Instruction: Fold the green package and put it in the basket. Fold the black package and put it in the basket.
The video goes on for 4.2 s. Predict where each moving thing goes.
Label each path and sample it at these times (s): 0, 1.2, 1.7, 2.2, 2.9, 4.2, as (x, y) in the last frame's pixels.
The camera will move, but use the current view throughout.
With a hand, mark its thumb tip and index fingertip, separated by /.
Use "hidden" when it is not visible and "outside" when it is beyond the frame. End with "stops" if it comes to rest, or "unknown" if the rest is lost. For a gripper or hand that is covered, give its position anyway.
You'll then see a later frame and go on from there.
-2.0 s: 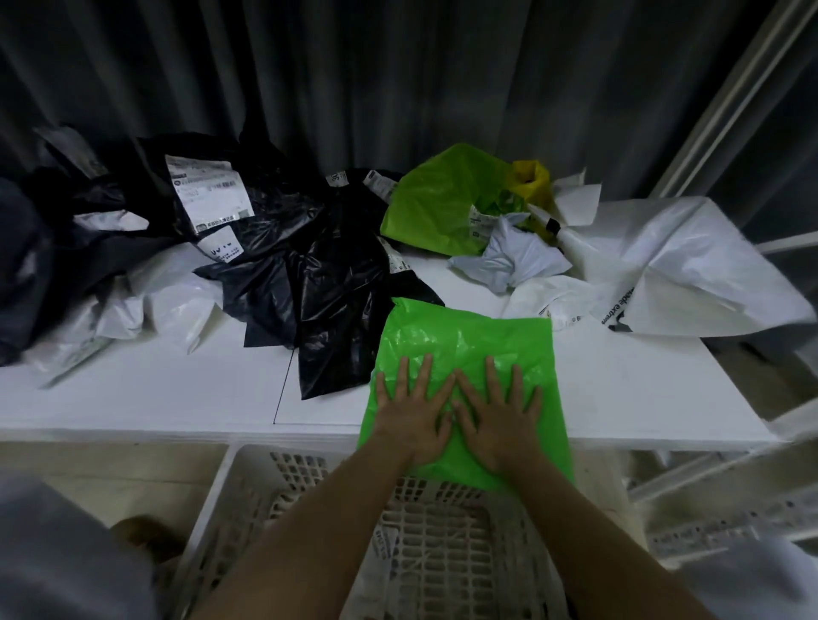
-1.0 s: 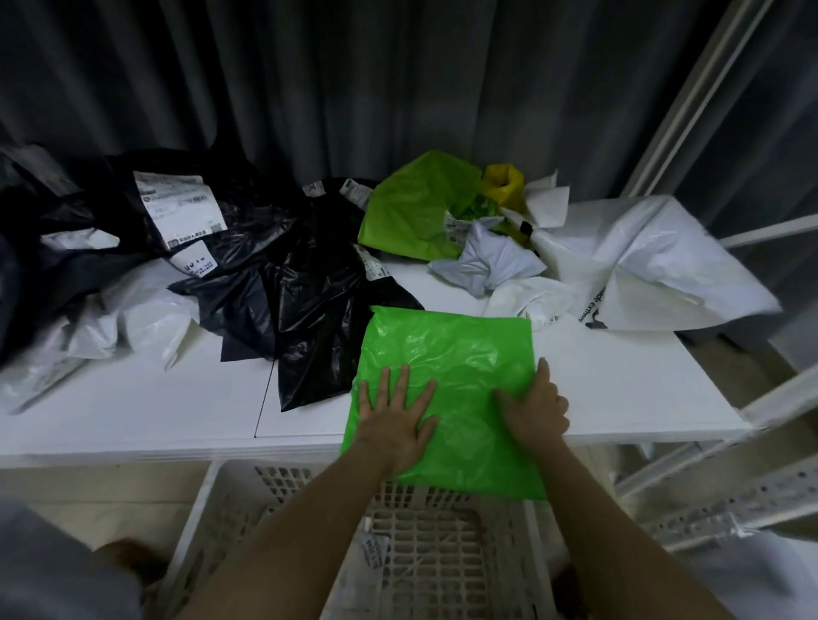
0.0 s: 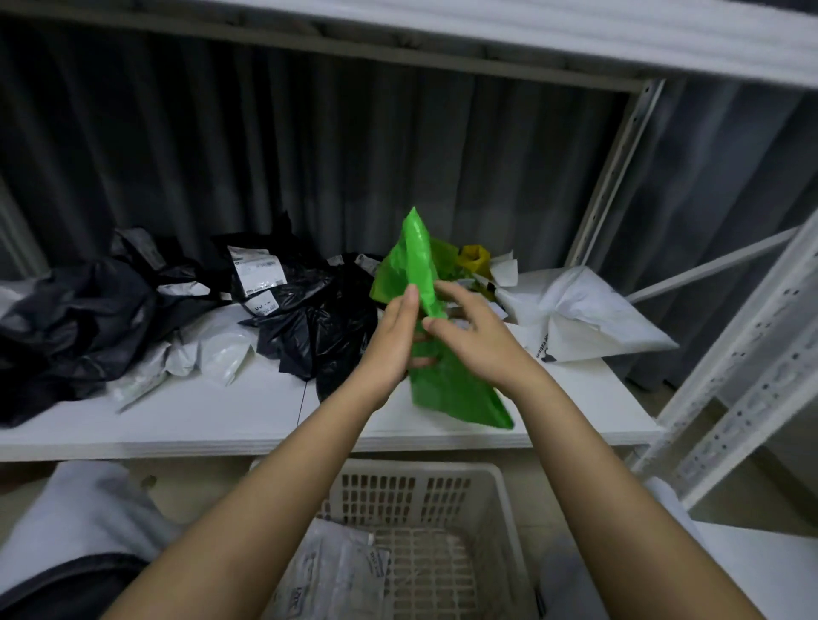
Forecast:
bright green mailer bag: (437, 332) (346, 464) (349, 527) (323, 584) (319, 555) (319, 555)
large glossy black mailer bag: (339, 332) (339, 332) (339, 332) (339, 332) (339, 332) (380, 332)
left hand: (415, 285)/(431, 290) (287, 447)/(287, 435) (293, 517)/(296, 507) (279, 569)/(265, 575) (298, 437)/(304, 443) (329, 348)/(319, 312)
right hand: (427, 318)/(430, 281) (435, 431)/(445, 390) (425, 512)/(426, 504) (364, 548)/(370, 543) (336, 432)/(326, 432) (424, 294)/(406, 290)

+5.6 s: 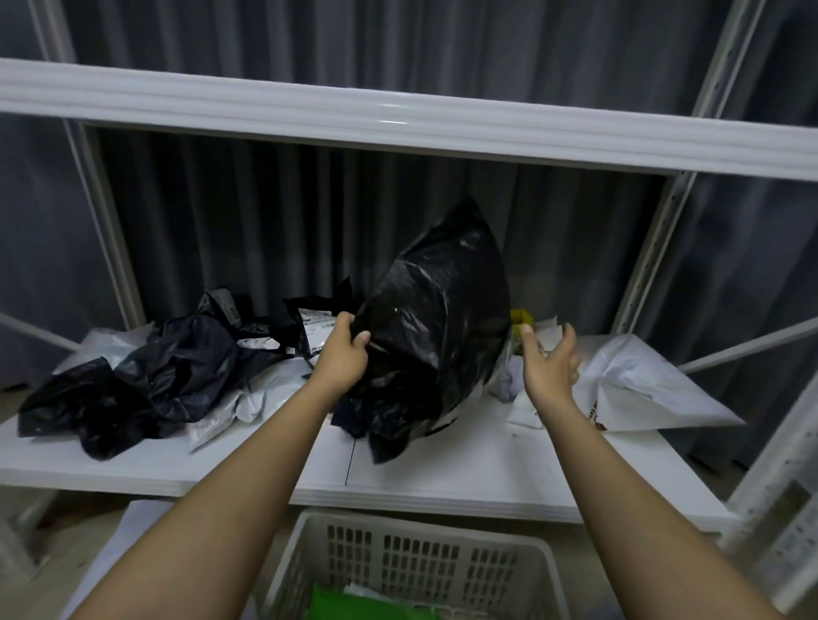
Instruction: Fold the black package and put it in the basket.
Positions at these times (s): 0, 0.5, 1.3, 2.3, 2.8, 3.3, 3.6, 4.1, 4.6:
large glossy black mailer bag: (428, 332) (420, 351) (419, 414) (442, 474) (434, 476) (436, 478) (442, 476) (443, 479) (450, 496)
left hand: (364, 329)/(365, 324) (377, 332)/(380, 321) (339, 399)/(330, 388) (426, 451)/(421, 419) (430, 470)/(417, 428) (432, 470)/(417, 433) (443, 457)/(427, 426) (442, 460)/(431, 415) (442, 473)/(429, 426)
right hand: (525, 326)/(566, 323) (468, 385)/(451, 390) (508, 412)/(517, 381) (498, 425)/(508, 413) (428, 455)/(437, 421) (429, 456)/(436, 427) (440, 430)/(450, 411) (436, 440)/(445, 412) (496, 448)/(508, 427)

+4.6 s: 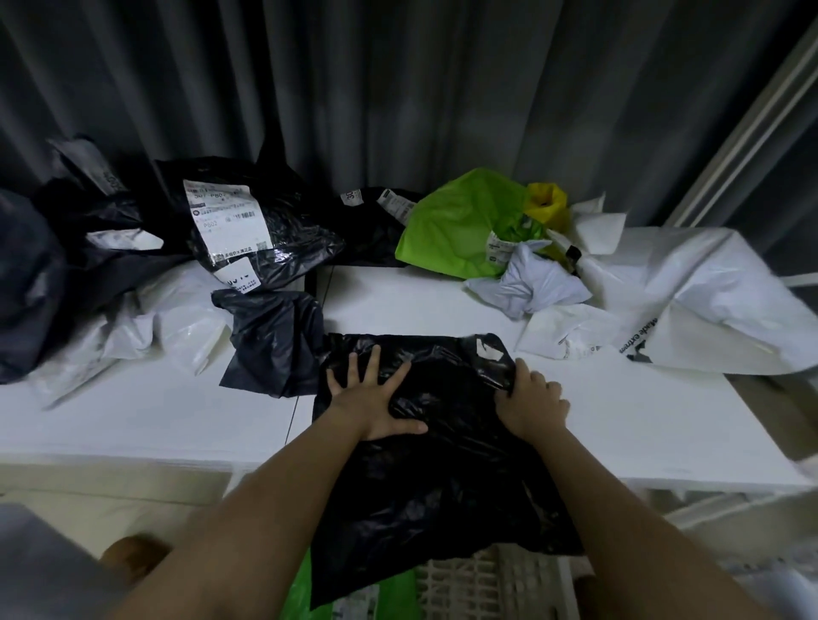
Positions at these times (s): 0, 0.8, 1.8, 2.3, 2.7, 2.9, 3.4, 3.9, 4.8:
large glossy black mailer bag: (435, 454) (418, 381) (412, 381) (411, 375) (410, 389) (407, 382) (409, 381) (408, 367) (397, 384)
left hand: (425, 431)/(409, 359) (408, 401)/(394, 363) (407, 419)/(394, 374) (402, 413)/(391, 375) (419, 395)/(404, 345) (410, 394)/(402, 349) (407, 395)/(401, 357) (403, 342)/(395, 306) (406, 418)/(398, 375)
right hand: (501, 391)/(520, 360) (513, 326)/(511, 282) (413, 424)/(424, 376) (409, 430)/(423, 377) (422, 401)/(439, 374) (411, 377)/(423, 335) (405, 383)/(417, 343) (407, 347)/(412, 313) (409, 407)/(410, 363)

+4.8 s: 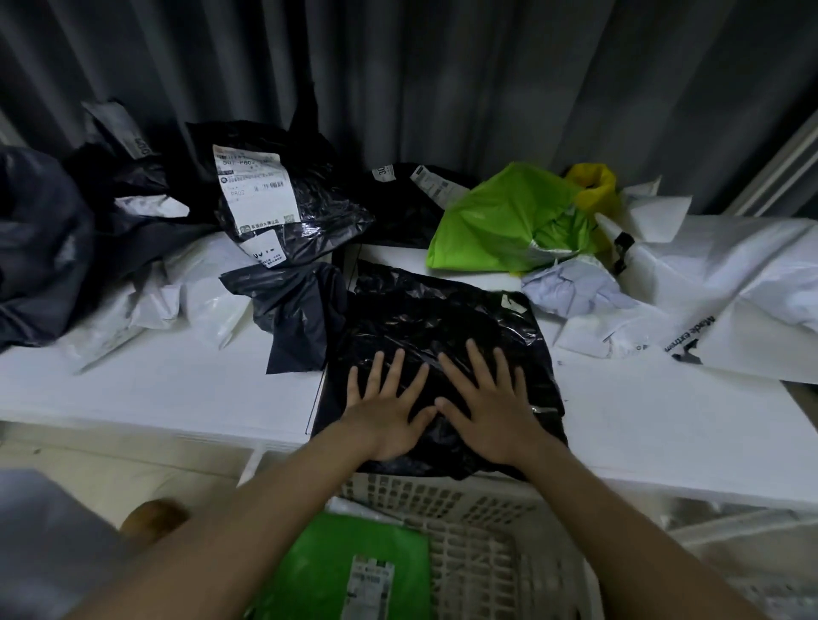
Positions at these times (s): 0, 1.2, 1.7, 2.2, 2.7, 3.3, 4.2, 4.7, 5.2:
large glossy black mailer bag: (437, 373) (428, 367) (417, 369) stops
small dark gray mailer bag: (294, 311) (284, 310) (254, 324) (284, 342) (366, 382) (337, 374) (454, 293) (488, 262) (518, 235)
crumpled black bag with large white label: (281, 192) (281, 192) (281, 192) (281, 192) (281, 192) (281, 192) (312, 209) (307, 79) (448, 143)
left hand: (433, 407)/(426, 362) (279, 344)/(254, 348) (195, 281)/(192, 305) (204, 263)/(209, 273) (296, 285)/(298, 301) (215, 292)/(219, 308) (268, 180)/(270, 189) (290, 56)/(287, 56) (416, 176)/(394, 168)
right hand: (438, 396)/(440, 351) (369, 388)/(360, 375) (333, 389)/(325, 390) (391, 327)/(375, 316) (438, 305)/(398, 310) (412, 335)/(405, 338) (511, 275)/(498, 275) (561, 225)/(561, 231) (597, 209)/(592, 208)

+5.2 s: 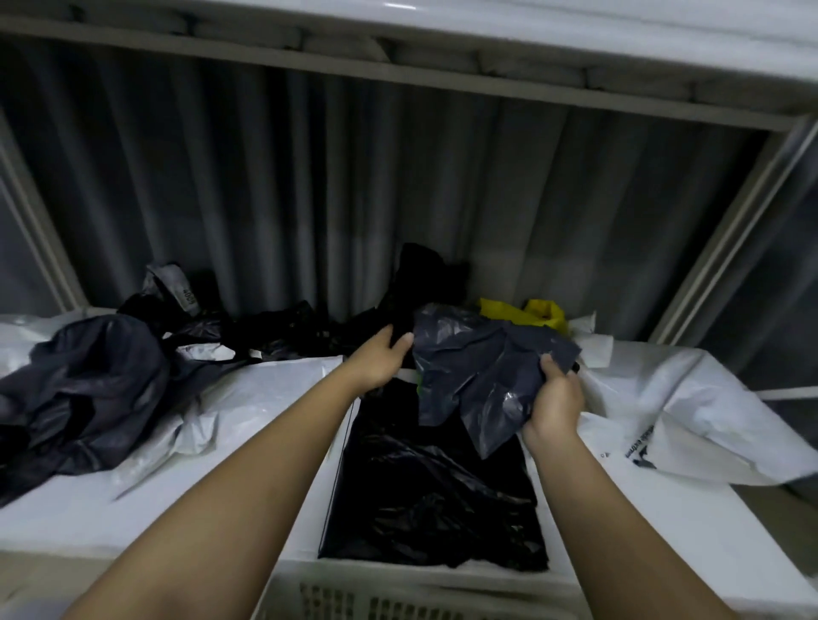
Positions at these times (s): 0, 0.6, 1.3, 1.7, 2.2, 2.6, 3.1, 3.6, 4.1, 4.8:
small dark gray mailer bag: (488, 371) (375, 406) (307, 484) (302, 496) (302, 497) stops
left hand: (412, 333)/(394, 323) (318, 390)/(315, 383) (230, 467)/(225, 473) (297, 465)/(303, 444) (296, 489)/(287, 451) (295, 491)/(291, 450) (298, 489)/(293, 453) (294, 491)/(281, 475) (300, 496)/(305, 452) (301, 484)/(299, 443)
right hand: (540, 355)/(538, 352) (407, 430)/(415, 411) (360, 486)/(380, 445) (303, 480)/(316, 448) (300, 503)/(320, 454) (302, 500)/(319, 459) (302, 500)/(319, 459) (299, 498)/(303, 465) (298, 494)/(306, 452) (301, 500)/(317, 455)

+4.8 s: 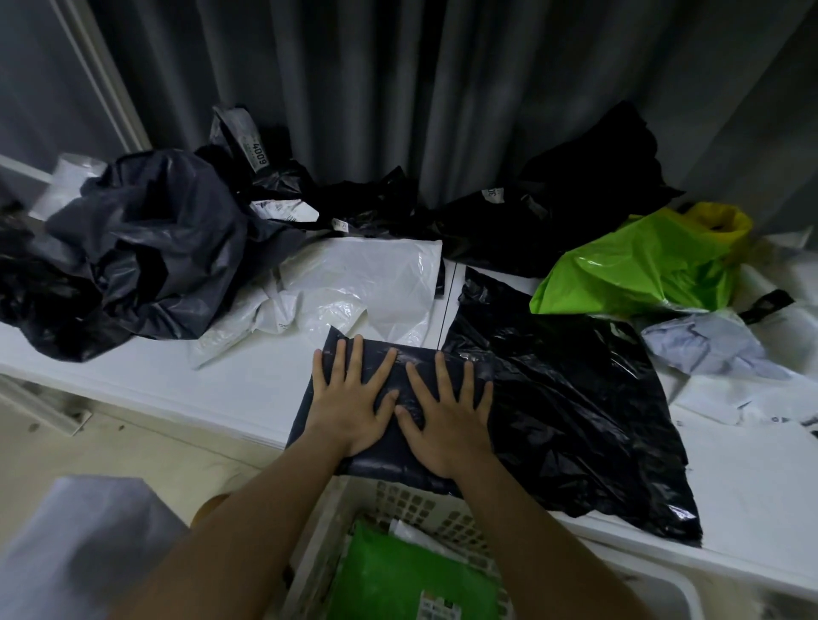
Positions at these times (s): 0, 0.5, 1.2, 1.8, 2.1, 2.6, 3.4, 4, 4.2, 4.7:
small dark gray mailer bag: (396, 409) (394, 408) (397, 412) (440, 406) (431, 409) stops
left hand: (395, 390)/(392, 341) (396, 390)/(394, 344) (384, 415)/(386, 365) (419, 395)/(407, 358) (420, 418)/(410, 364) (422, 409)/(406, 372) (427, 390)/(422, 347) stops
right hand: (395, 406)/(410, 359) (395, 403)/(410, 360) (442, 394)/(470, 351) (475, 387)/(488, 353) (425, 429)/(438, 376) (424, 429)/(436, 374) (432, 403)/(436, 356) stops

